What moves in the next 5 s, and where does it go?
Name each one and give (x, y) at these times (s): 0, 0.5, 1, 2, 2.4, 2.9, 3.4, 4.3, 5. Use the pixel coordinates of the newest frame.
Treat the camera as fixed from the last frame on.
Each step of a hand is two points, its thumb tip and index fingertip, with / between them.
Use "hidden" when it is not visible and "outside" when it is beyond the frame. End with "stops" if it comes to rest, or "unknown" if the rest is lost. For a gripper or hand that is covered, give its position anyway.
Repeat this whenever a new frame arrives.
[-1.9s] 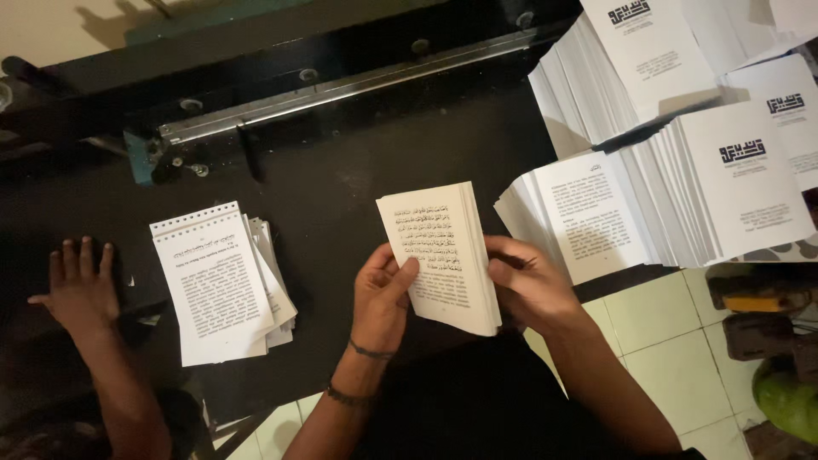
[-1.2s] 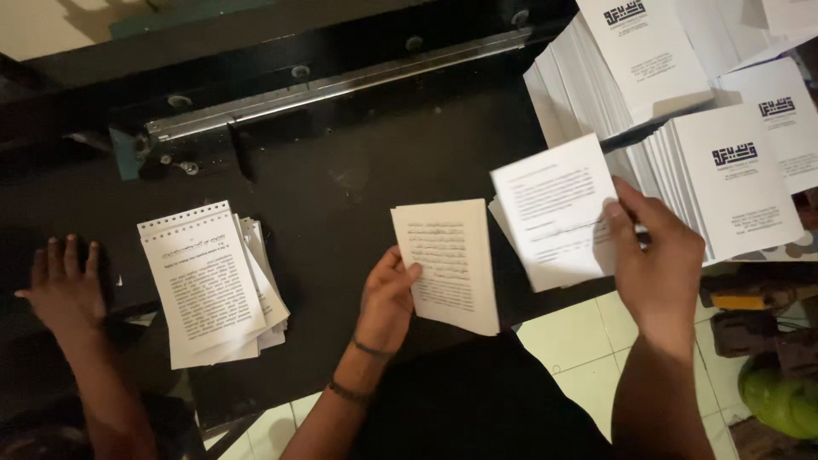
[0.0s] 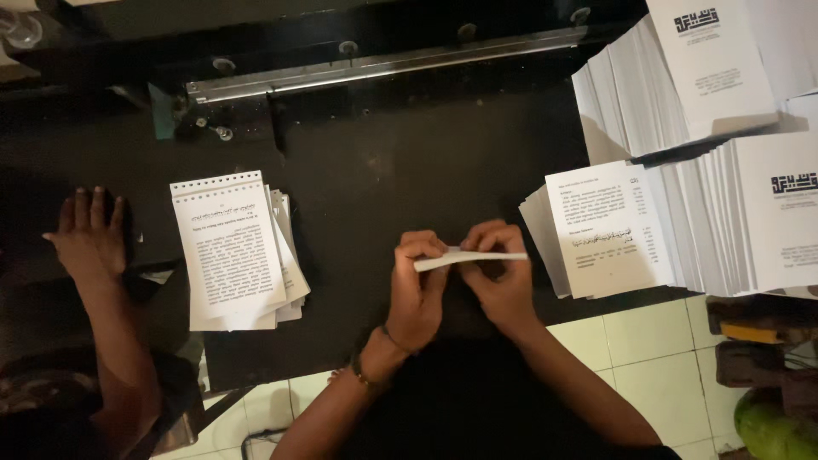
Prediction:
bundle of printed pages with Arabic text: (469, 258) (417, 243) (370, 163) (318, 128) (317, 127) (350, 216) (221, 259) stops
bundle of printed pages: (599, 230) (599, 230) (599, 230) (599, 230) (599, 230) (599, 230) (599, 230) (620, 218) (623, 218)
left hand: (444, 256)/(438, 258) (405, 249)/(396, 237) (369, 260)/(354, 239) (376, 271)/(376, 253) (373, 264)/(373, 248) (332, 274)/(315, 246) (322, 287)/(263, 256) (444, 292)/(455, 274) (511, 291)/(531, 277)
right hand: (454, 255)/(481, 252) (445, 269)/(451, 234) (389, 186)/(406, 151) (330, 139)/(347, 104) (333, 139)/(350, 102) (382, 253)/(393, 201) (544, 243)/(545, 217) (593, 247)/(613, 220) (600, 247)/(617, 209)

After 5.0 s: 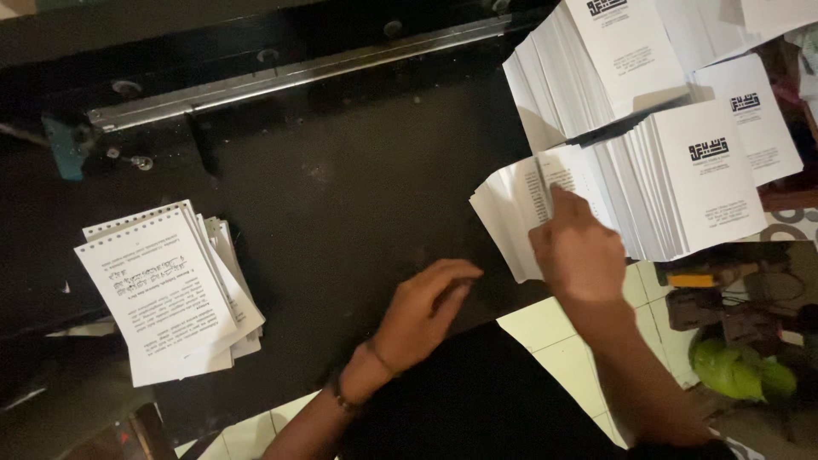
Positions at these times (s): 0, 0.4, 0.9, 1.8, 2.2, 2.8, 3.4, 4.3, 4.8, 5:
bundle of printed pages: (562, 198) (570, 191) (568, 195) (382, 236) (391, 252) (401, 256) (352, 224) (246, 134) stops
left hand: (465, 286)/(483, 269) (506, 265)/(520, 244) (483, 264)/(496, 249) (368, 258)/(370, 241) (377, 262)/(361, 250) (375, 262)/(368, 264) (317, 267)/(279, 246) (249, 175)/(249, 164) (257, 185)/(248, 162) (261, 187)/(252, 164)
right hand: (545, 228)/(556, 189) (547, 226)/(536, 192) (566, 228)/(565, 180) (419, 249)/(448, 176) (383, 258)/(413, 239) (391, 258)/(408, 247) (376, 244)/(385, 204) (263, 157)/(277, 108) (269, 165)/(279, 120) (270, 166)/(283, 119)

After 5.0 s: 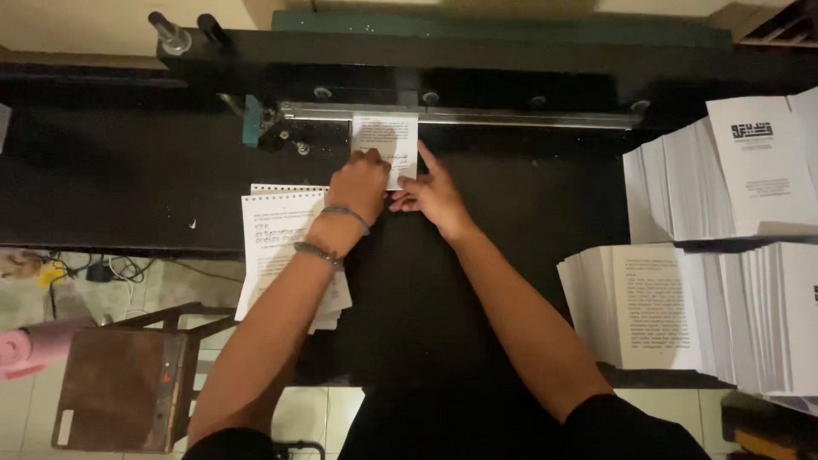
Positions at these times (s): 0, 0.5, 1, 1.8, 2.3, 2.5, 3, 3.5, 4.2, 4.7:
bundle of printed pages: (385, 151) (346, 212) (293, 245) (282, 265) (296, 266) (296, 265) (282, 259) (273, 262) stops
stack of hole-punched pages: (297, 258) (297, 258) (297, 258) (290, 266) (300, 266) (301, 266) (287, 258) (279, 262) stops
bundle of printed pages: (653, 307) (653, 307) (653, 307) (653, 307) (653, 307) (653, 307) (653, 307) (653, 307) (670, 294) (708, 301)
left hand: (383, 195)/(382, 174) (328, 275)/(290, 244) (197, 241)/(199, 228) (255, 317)/(225, 315) (224, 285)/(245, 242) (191, 296)/(237, 249) (213, 268)/(252, 233) (438, 315)/(449, 312) (458, 297)/(465, 287) (514, 320)/(529, 306)
right hand: (398, 181)/(419, 146) (398, 233)/(424, 180) (336, 229)/(365, 199) (288, 209)/(289, 203) (336, 236)/(350, 207) (345, 243)/(358, 211) (311, 259)/(331, 219) (626, 305)/(655, 284) (644, 306)/(649, 285) (772, 314)/(765, 317)

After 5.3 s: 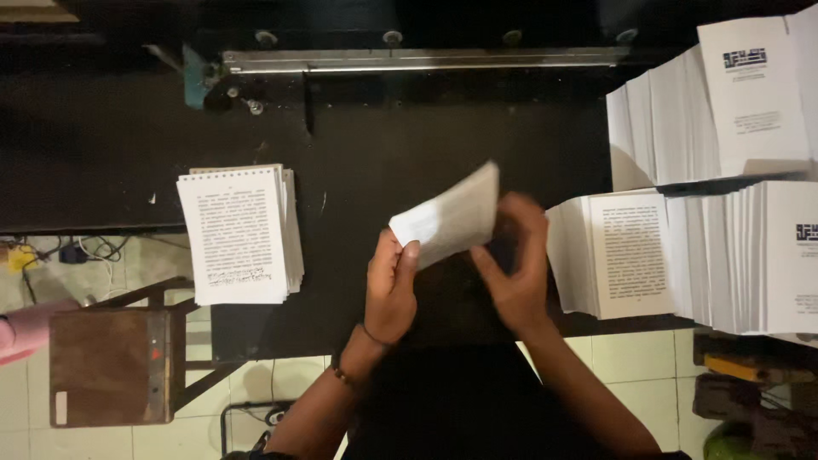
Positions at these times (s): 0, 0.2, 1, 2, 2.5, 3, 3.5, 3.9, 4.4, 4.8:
bundle of printed pages: (447, 220) (444, 238) (455, 257) (346, 112) (346, 109) (343, 109) (361, 181) (206, 236) (220, 234) (220, 234)
bundle of printed pages: (631, 254) (631, 254) (631, 254) (631, 254) (631, 254) (631, 254) (631, 254) (631, 254) (637, 242) (681, 247)
left hand: (404, 245)/(417, 232) (413, 256)/(417, 241) (432, 259)/(428, 254) (382, 252)/(380, 222) (391, 267)/(393, 239) (395, 262)/(390, 237) (343, 227)/(338, 205) (271, 277)/(242, 243) (393, 275)/(401, 254) (501, 316)/(523, 303)
right hand: (473, 246)/(507, 200) (468, 254)/(485, 212) (446, 259)/(465, 251) (363, 137)/(384, 105) (362, 128)/(374, 95) (361, 128)/(380, 97) (393, 229)/(412, 178) (591, 252)/(606, 228) (612, 263)/(626, 242) (734, 274)/(723, 271)

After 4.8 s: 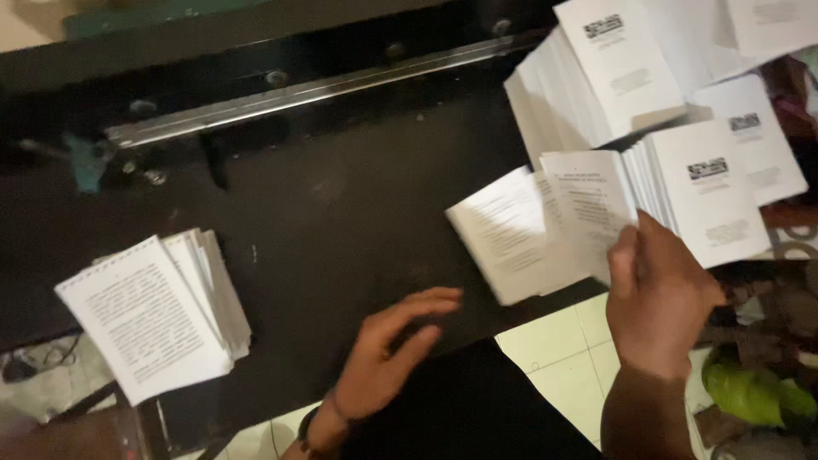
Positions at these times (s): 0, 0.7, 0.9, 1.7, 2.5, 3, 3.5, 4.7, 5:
bundle of printed pages: (591, 215) (394, 274) (399, 292) (405, 287) (339, 221) (259, 156) (256, 151) (53, 317) (126, 314)
single table-of-contents sheet: (509, 236) (509, 236) (509, 236) (509, 236) (509, 236) (509, 236) (509, 236) (421, 258) (425, 252)
left hand: (436, 330)/(456, 310) (382, 291)/(387, 269) (373, 308)/(365, 289) (377, 294)/(374, 292) (315, 267)/(294, 248) (308, 290)/(287, 269) (311, 293)/(303, 273) (114, 397)/(81, 363) (218, 340)/(166, 322)
right hand: (639, 229)/(630, 228) (422, 276)/(443, 217) (415, 299)/(426, 268) (394, 284)/(413, 276) (361, 249)/(371, 205) (278, 178)/(291, 140) (273, 166)/(291, 129) (414, 264)/(432, 218) (426, 272)/(471, 216)

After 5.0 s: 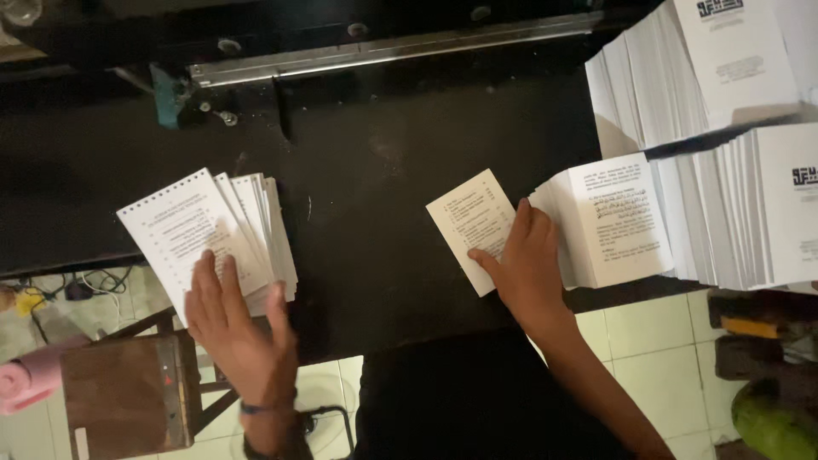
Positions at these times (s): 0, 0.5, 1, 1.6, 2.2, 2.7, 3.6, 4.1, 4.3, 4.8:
single table-of-contents sheet: (477, 230) (485, 239) (611, 220) (627, 211) hidden hidden hidden hidden hidden hidden
bundle of printed pages: (617, 220) (617, 220) (622, 220) (629, 220) (648, 213) (509, 225) (452, 262) (448, 267) (453, 266) (457, 265)
left hand: (276, 282)/(231, 257) (349, 281)/(352, 262) (464, 274)/(474, 255) (505, 274)/(520, 261) (607, 250)/(601, 214) (495, 236)/(499, 206) (441, 273)/(429, 265) (428, 276)/(421, 269) (437, 276)/(424, 270) (432, 261)/(428, 262)
right hand: (472, 251)/(528, 201) (483, 260)/(519, 225) (605, 230)/(685, 188) (599, 244)/(628, 216) (646, 243)/(651, 219) (542, 254)/(590, 182) (444, 266)/(468, 255) (478, 271)/(482, 232) (451, 286)/(477, 252) (447, 261)/(464, 255)

